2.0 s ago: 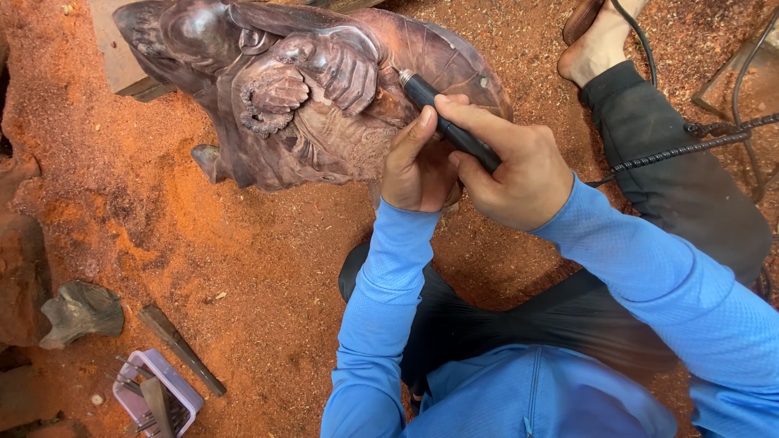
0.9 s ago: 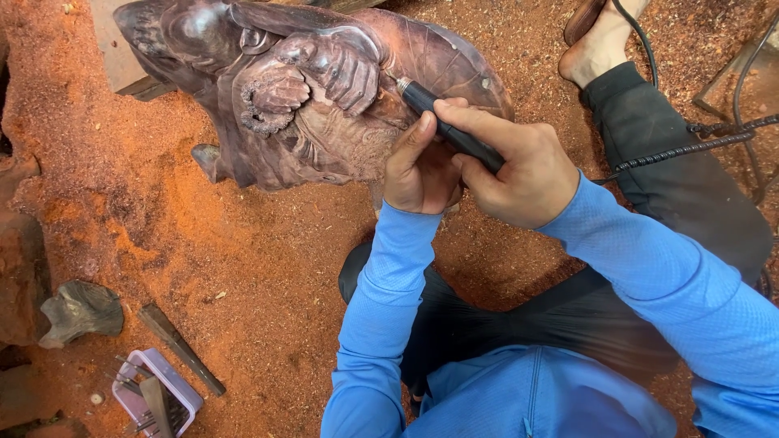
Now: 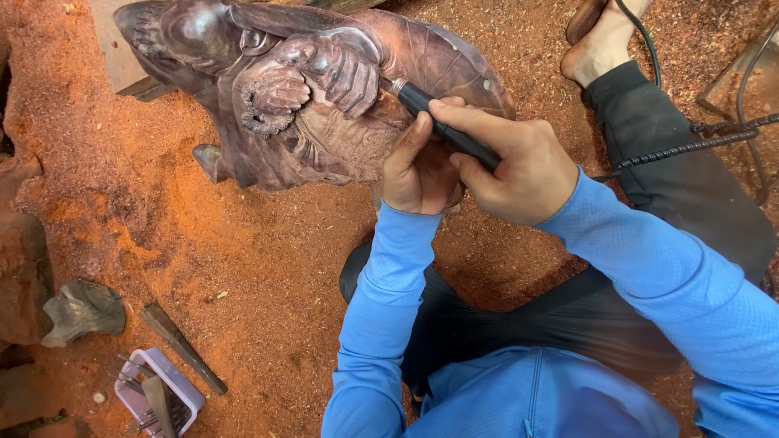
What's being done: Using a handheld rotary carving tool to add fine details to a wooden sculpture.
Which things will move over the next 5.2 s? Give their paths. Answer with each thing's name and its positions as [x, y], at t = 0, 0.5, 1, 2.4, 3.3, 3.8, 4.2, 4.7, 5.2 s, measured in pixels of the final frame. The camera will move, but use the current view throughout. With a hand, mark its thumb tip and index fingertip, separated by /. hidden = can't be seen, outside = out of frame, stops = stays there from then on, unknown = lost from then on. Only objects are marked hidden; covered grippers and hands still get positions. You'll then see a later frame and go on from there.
black rotary carving tool: [447, 124] [450, 125] [452, 125] [453, 118] [450, 116] [446, 113] [450, 115] [451, 124] [502, 245]
left hand: [426, 112]/[451, 117] [431, 111]/[453, 124] [430, 110]/[455, 123] [433, 102]/[458, 114] [429, 97]/[455, 109] [424, 93]/[455, 98] [430, 99]/[459, 109] [431, 111]/[457, 117] [495, 233]/[511, 215]
right hand: [458, 153]/[431, 106] [460, 154]/[432, 103] [462, 153]/[435, 104] [454, 149]/[440, 96] [449, 145]/[439, 90] [445, 143]/[436, 86] [449, 148]/[437, 96] [453, 156]/[439, 107] [492, 280]/[500, 222]

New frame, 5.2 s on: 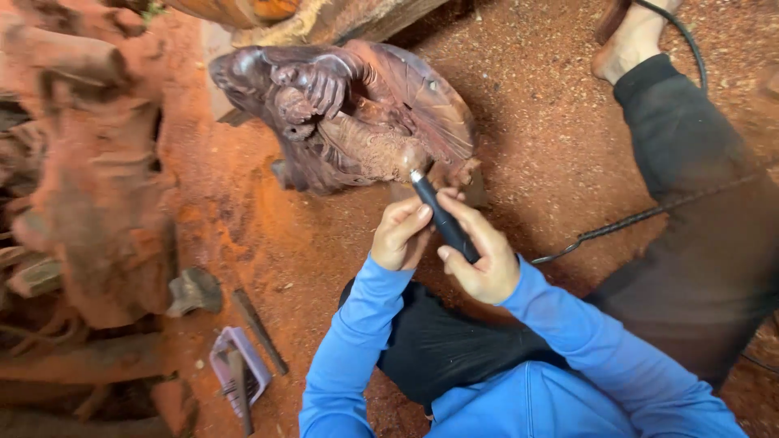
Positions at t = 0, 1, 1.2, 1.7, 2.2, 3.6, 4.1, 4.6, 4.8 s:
black rotary carving tool: [444, 218] [429, 140] [418, 125] [411, 114] [419, 114] [418, 114] [418, 113] stops
left hand: [434, 206]/[451, 192] [404, 124]/[417, 118] [391, 113]/[402, 109] [385, 105]/[399, 97] [392, 106]/[407, 96] [392, 99]/[411, 89] stops
right hand: [443, 250]/[441, 198] [468, 167]/[456, 116] [458, 143]/[444, 91] [459, 130]/[440, 81] [458, 134]/[441, 86] [445, 144]/[428, 95] [439, 144]/[422, 96] [429, 143]/[409, 94] [427, 143]/[407, 94]

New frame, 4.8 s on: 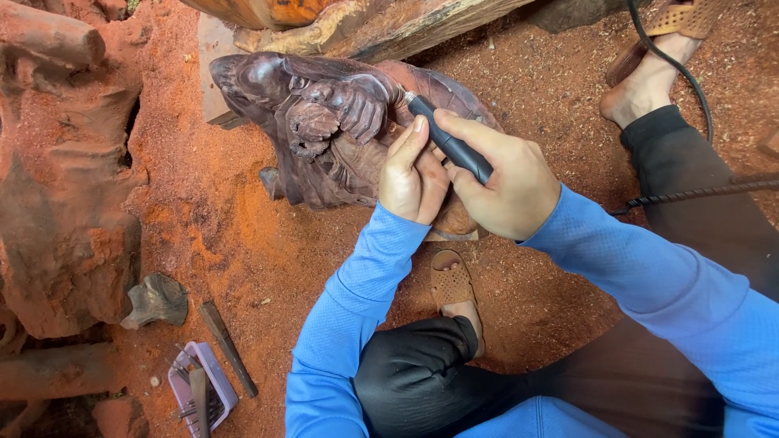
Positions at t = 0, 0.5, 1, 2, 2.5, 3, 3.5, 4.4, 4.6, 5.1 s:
black rotary carving tool: [449, 139] [453, 144] [459, 167] [452, 154] [453, 157] [449, 151] stops
left hand: [423, 120]/[444, 109] [426, 126]/[445, 114] [430, 149]/[445, 131] [427, 138]/[443, 121] [426, 139]/[448, 123] [427, 134]/[446, 116] [425, 129]/[450, 119] [414, 130]/[443, 120] stops
right hand: [464, 177]/[449, 122] [462, 179]/[446, 124] [480, 194]/[462, 139] [462, 180]/[438, 125] [462, 181]/[437, 129] [461, 177]/[433, 124] [465, 175]/[439, 122] [471, 179]/[442, 130] stops

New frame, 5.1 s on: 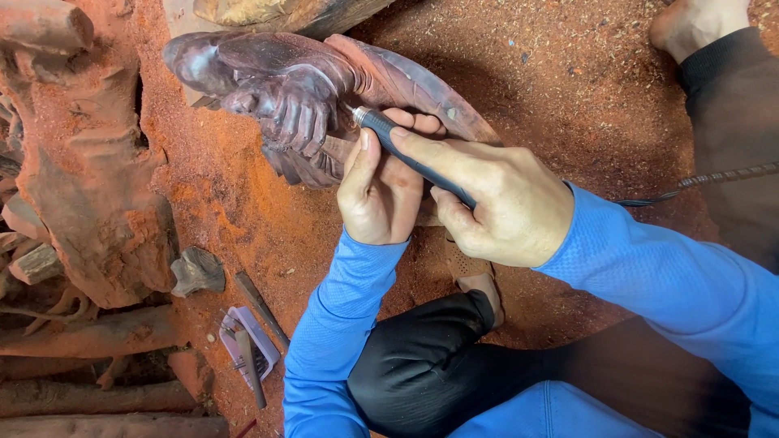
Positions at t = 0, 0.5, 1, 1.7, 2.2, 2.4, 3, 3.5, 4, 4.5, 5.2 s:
left hand: [368, 133]/[404, 118] [370, 132]/[407, 117] [375, 126]/[410, 114] [372, 122]/[409, 109] [366, 116]/[405, 106] [368, 120]/[407, 110] [380, 145]/[414, 122] [371, 134]/[408, 114] [369, 132]/[405, 115] [371, 135]/[405, 116] [375, 137]/[405, 115]
right hand: [448, 193]/[398, 135] [448, 194]/[404, 133] [449, 193]/[407, 128] [445, 189]/[406, 127] [439, 185]/[401, 121] [441, 190]/[403, 127] [450, 202]/[411, 144] [444, 192]/[395, 132] [444, 191]/[394, 130] [447, 193]/[404, 131] [454, 190]/[415, 132]

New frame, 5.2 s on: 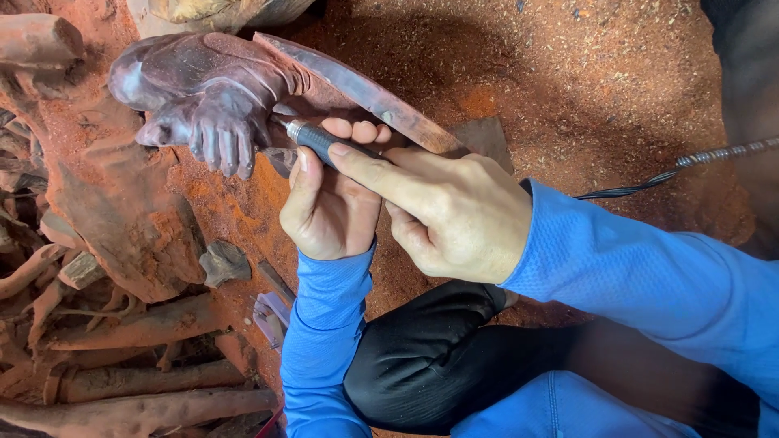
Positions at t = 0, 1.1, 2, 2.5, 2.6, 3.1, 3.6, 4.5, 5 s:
black rotary carving tool: [347, 159] [342, 162] [349, 169] [351, 170] [353, 170] [348, 169] [327, 196] [322, 204] [330, 210]
left hand: [309, 155]/[338, 125] [305, 159]/[335, 131] [310, 158]/[343, 130] [308, 157]/[343, 128] [309, 157]/[343, 128] [300, 153]/[336, 126] [274, 157]/[316, 134] [280, 162]/[321, 139] [284, 170]/[325, 147]
right hand: [405, 205]/[341, 152] [407, 204]/[339, 154] [397, 204]/[337, 158] [400, 204]/[338, 158] [400, 204]/[337, 154] [393, 200]/[332, 151] [351, 249]/[295, 173] [330, 263]/[273, 190] [347, 261]/[288, 192]

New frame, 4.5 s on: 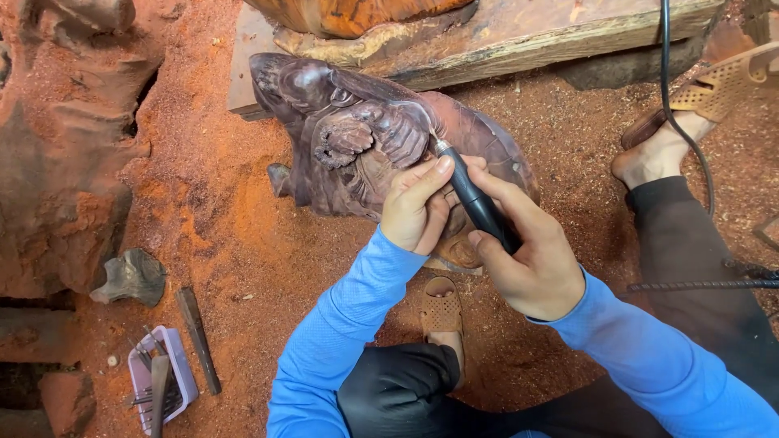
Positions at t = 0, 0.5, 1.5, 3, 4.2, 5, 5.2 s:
black rotary carving tool: [476, 197] [475, 203] [468, 207] [484, 197] [473, 214] [476, 212] [479, 210]
left hand: [448, 164]/[475, 163] [449, 170]/[475, 168] [443, 170]/[471, 168] [455, 172]/[481, 166] [447, 186]/[471, 182] [452, 184]/[474, 179] [455, 182]/[477, 177]
right hand: [476, 234]/[471, 172] [479, 239]/[470, 178] [466, 242]/[460, 177] [499, 232]/[491, 170] [479, 250]/[472, 197] [481, 248]/[477, 196] [483, 246]/[478, 194]

